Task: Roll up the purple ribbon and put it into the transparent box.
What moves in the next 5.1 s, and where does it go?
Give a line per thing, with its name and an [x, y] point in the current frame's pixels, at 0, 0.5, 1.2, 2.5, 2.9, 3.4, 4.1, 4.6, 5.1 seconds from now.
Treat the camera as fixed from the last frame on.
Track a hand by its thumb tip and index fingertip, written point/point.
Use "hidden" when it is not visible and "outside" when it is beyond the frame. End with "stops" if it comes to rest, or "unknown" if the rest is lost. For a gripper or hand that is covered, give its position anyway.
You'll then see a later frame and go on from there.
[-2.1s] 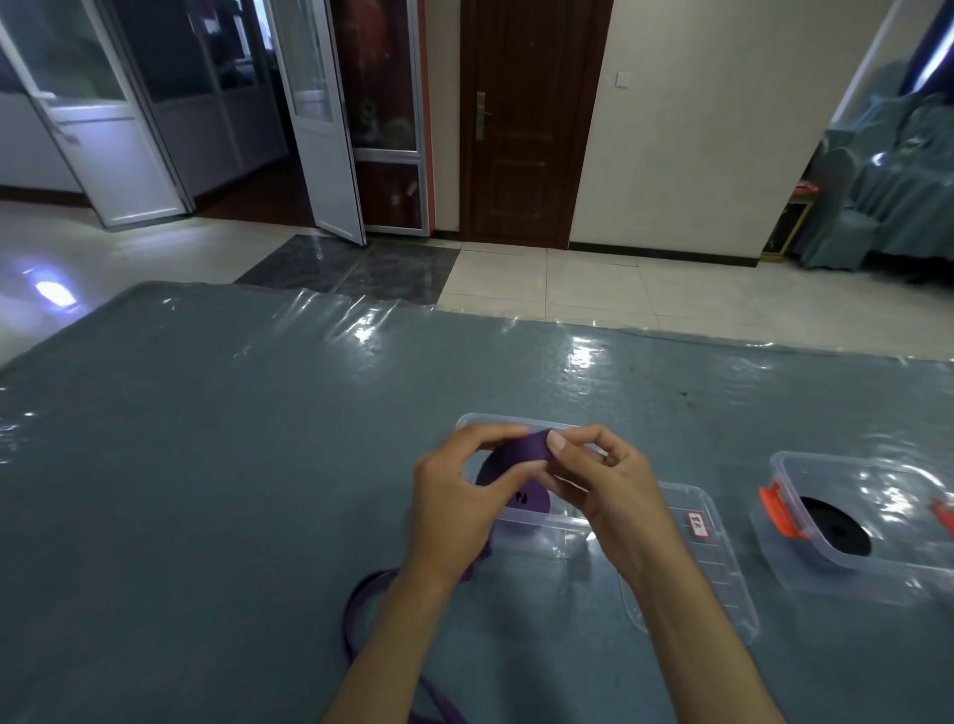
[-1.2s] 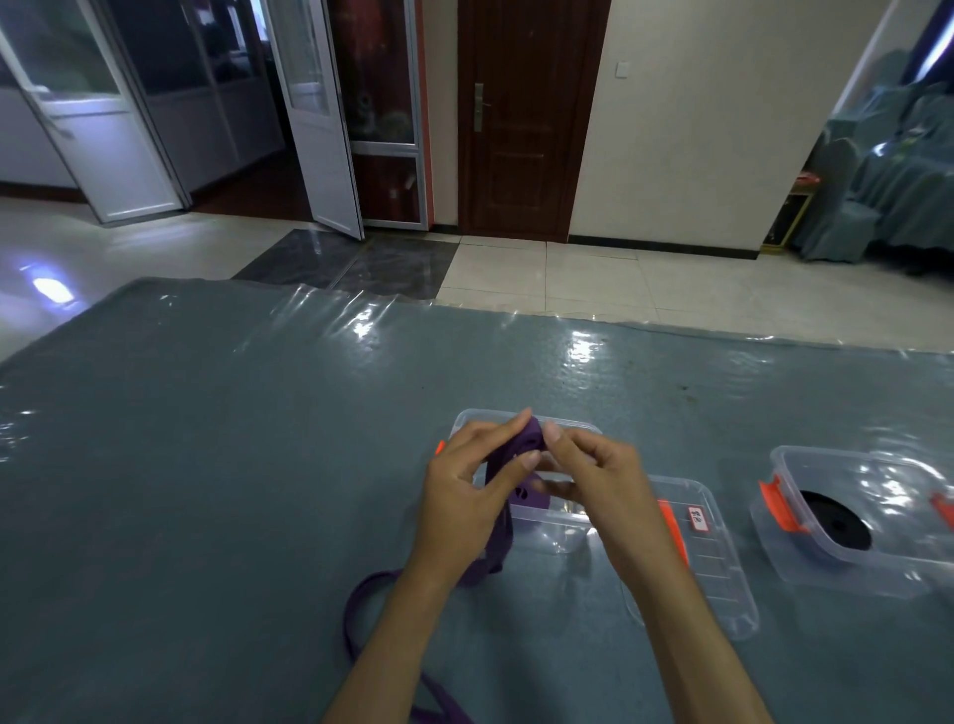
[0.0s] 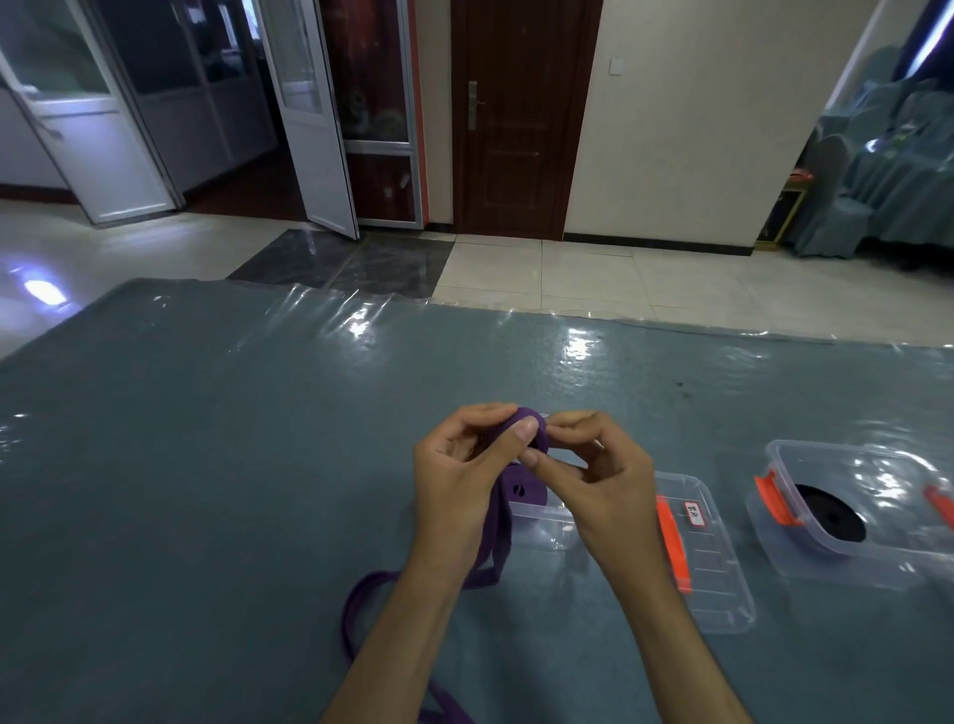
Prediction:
purple ribbon: [520, 430] [536, 431] [544, 425] [531, 422] [545, 423] [552, 445] [624, 478] [565, 465] [429, 445]
left hand: [530, 424]/[516, 410] [537, 420]/[533, 395] [533, 423]/[539, 383] [522, 402]/[519, 381] [528, 420]/[525, 394] [532, 432]/[526, 412] [593, 478]/[588, 449] [536, 469]/[541, 428] [406, 420]/[398, 398]
right hand: [524, 455]/[548, 439] [538, 450]/[561, 437] [554, 429]/[572, 420] [534, 432]/[561, 434] [548, 424]/[576, 417] [551, 449]/[576, 423] [624, 463]/[640, 434] [575, 476]/[592, 450] [429, 444]/[464, 411]

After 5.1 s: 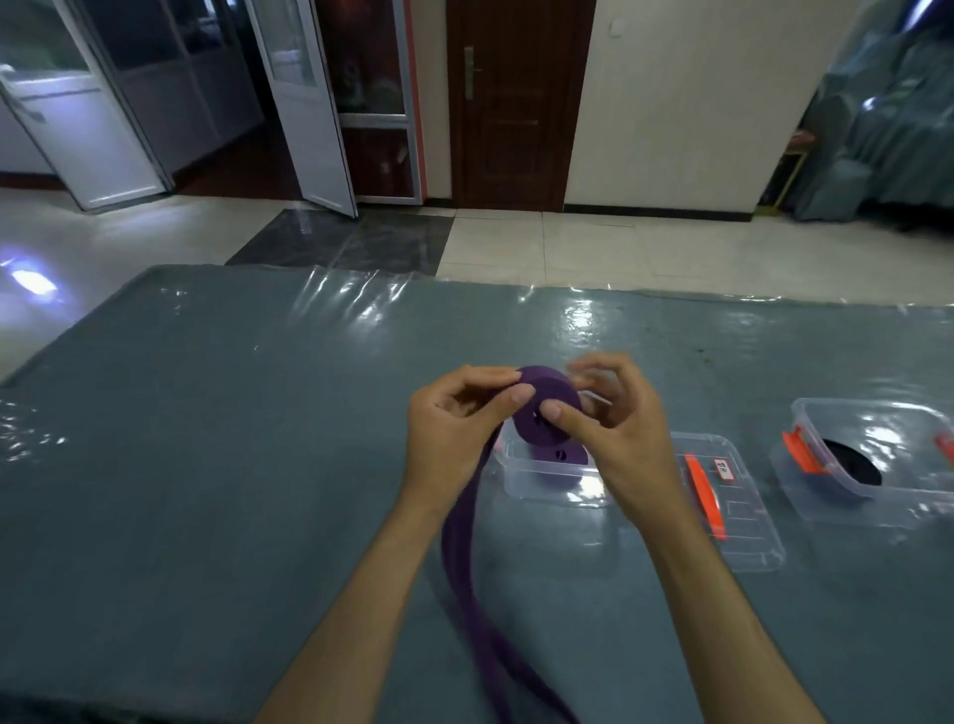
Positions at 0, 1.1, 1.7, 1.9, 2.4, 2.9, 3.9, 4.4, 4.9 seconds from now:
purple ribbon: [544, 406] [592, 335] [595, 336] [592, 356] [574, 362] [587, 348] [601, 340] [604, 361] [614, 360]
left hand: [524, 385]/[515, 366] [569, 320]/[556, 297] [586, 326]/[557, 279] [583, 340]/[555, 301] [548, 350]/[549, 330] [560, 341]/[560, 315] [564, 343]/[569, 306] [574, 344]/[570, 322] [576, 351]/[579, 320]
right hand: [543, 405]/[570, 375] [598, 331]/[621, 298] [603, 314]/[614, 286] [596, 339]/[608, 319] [588, 350]/[597, 312] [595, 340]/[616, 327] [610, 339]/[635, 302] [608, 354]/[642, 337] [618, 352]/[641, 317]

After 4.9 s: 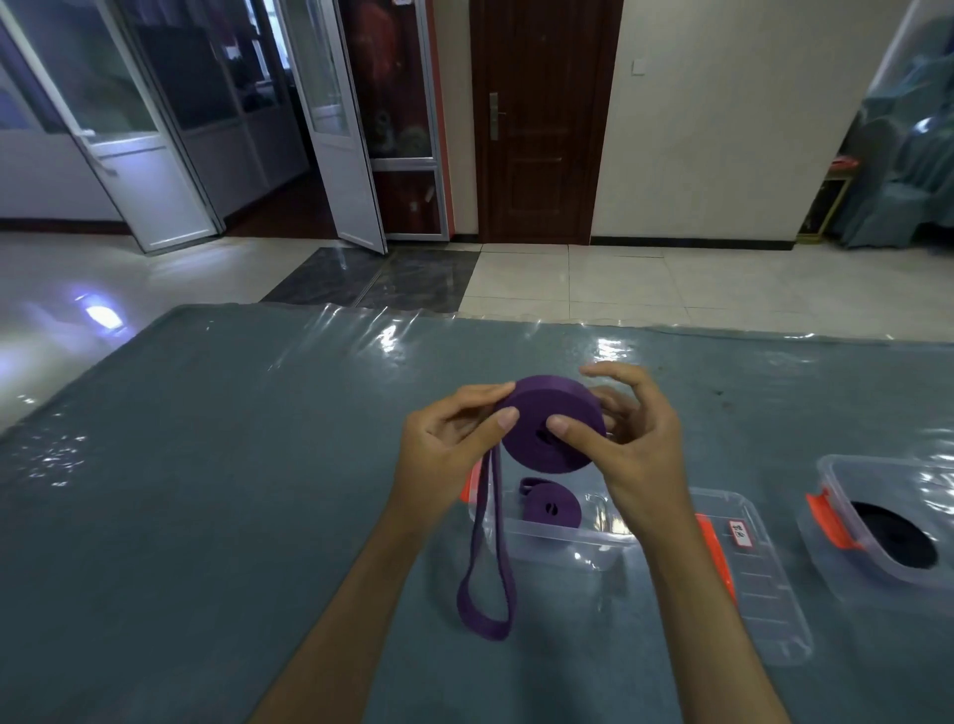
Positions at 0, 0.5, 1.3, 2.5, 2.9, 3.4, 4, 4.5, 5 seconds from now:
purple ribbon: [550, 425] [549, 439] [549, 469] [548, 454] [544, 462] [554, 457] [561, 469] [572, 444] [577, 440]
left hand: [512, 412]/[511, 379] [511, 436]/[510, 401] [511, 450]/[515, 416] [522, 423]/[512, 403] [520, 431]/[516, 418] [512, 456]/[518, 417] [514, 447]/[515, 437] [518, 447]/[524, 442] [540, 461]/[529, 442]
right hand: [550, 418]/[581, 377] [554, 435]/[581, 403] [559, 471]/[598, 441] [560, 450]/[599, 426] [553, 461]/[578, 420] [558, 464]/[581, 415] [566, 461]/[588, 420] [580, 433]/[609, 413] [586, 433]/[617, 423]

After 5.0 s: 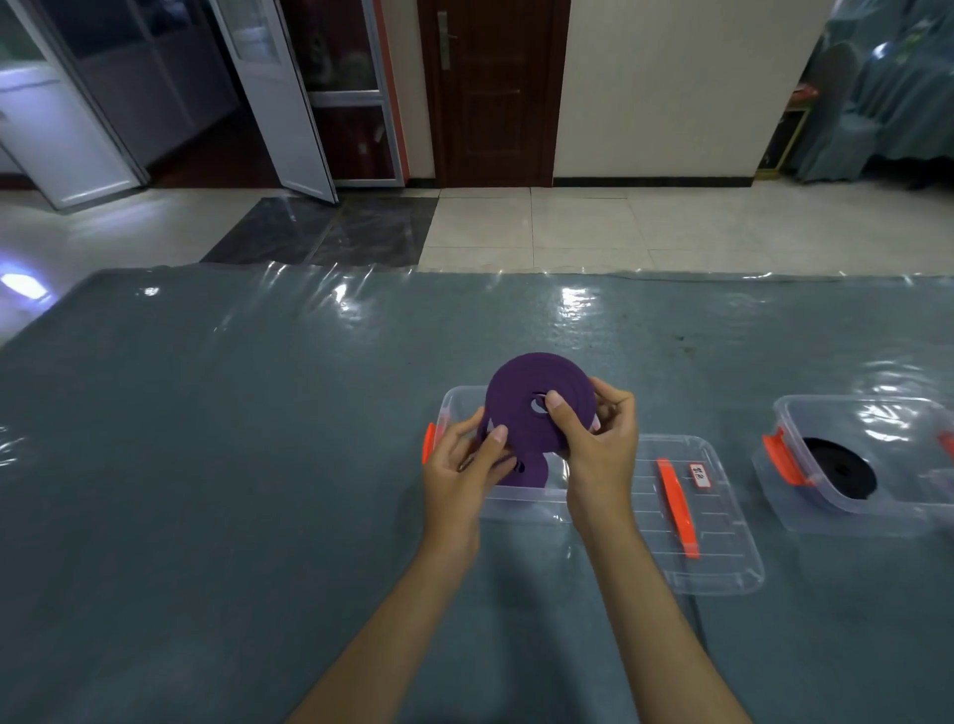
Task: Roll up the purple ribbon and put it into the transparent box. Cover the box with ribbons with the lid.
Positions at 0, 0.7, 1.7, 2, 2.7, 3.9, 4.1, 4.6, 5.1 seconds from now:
purple ribbon: [540, 403] [523, 434] [521, 459] stops
clear lid with orange handle: [687, 512] [687, 512] [687, 512] [687, 512] [694, 536] [529, 441] stops
left hand: [500, 430]/[489, 410] [499, 422]/[491, 414] [500, 439]/[494, 429] [479, 462]/[448, 410] [474, 463]/[437, 419] [457, 422]/[442, 433] [454, 439]/[441, 436] [451, 431]/[446, 446] [444, 432]/[447, 440]
right hand: [547, 398]/[579, 384] [547, 433]/[555, 426] [556, 425]/[561, 418] [646, 464]/[651, 449] [680, 552]/[694, 544] [537, 448]/[527, 427] [539, 449]/[523, 427] [587, 439]/[593, 462] [601, 439]/[604, 458]

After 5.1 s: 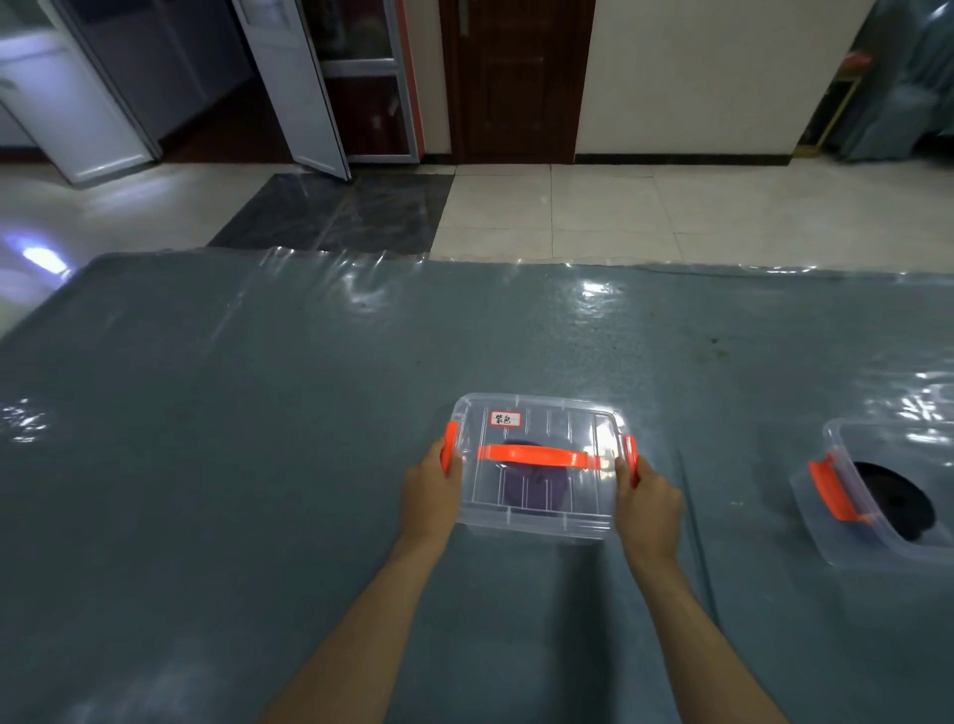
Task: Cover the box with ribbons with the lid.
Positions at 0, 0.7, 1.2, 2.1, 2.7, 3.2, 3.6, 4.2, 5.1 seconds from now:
clear lid with orange handle: hidden outside outside outside outside outside outside [930, 490] outside
left hand: [454, 451]/[457, 459] [476, 593]/[478, 564] [631, 637]/[629, 608] outside/[919, 563] outside/[885, 462] outside/[908, 459] [938, 506]/[897, 460] [864, 487]/[825, 472] [937, 514]/[883, 464]
right hand: [627, 464]/[629, 483] [664, 633]/[665, 619] [812, 696]/[806, 682] outside outside outside outside outside outside

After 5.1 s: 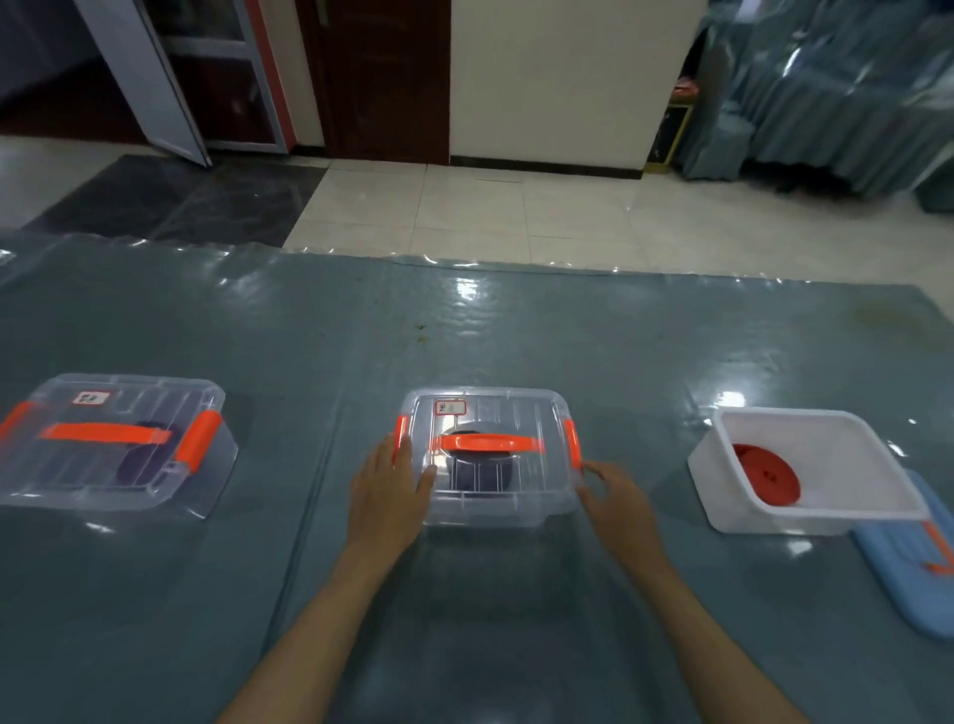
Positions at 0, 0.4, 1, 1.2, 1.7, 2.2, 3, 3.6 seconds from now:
blue lid with orange handle: [917, 555] [917, 555] [917, 555] [917, 555] [931, 552] outside [802, 464] [796, 463]
left hand: [427, 467]/[404, 427] [533, 554]/[536, 526] [733, 552]/[728, 508] [786, 551]/[796, 501] [772, 569]/[814, 504] [772, 573]/[813, 508] [771, 472]/[732, 443] [783, 468]/[731, 438]
right hand: [584, 489]/[585, 468] [682, 586]/[677, 576] [874, 599]/[863, 600] [931, 612]/[916, 605] outside/[952, 574] outside [895, 489]/[884, 455] [876, 476]/[883, 444]

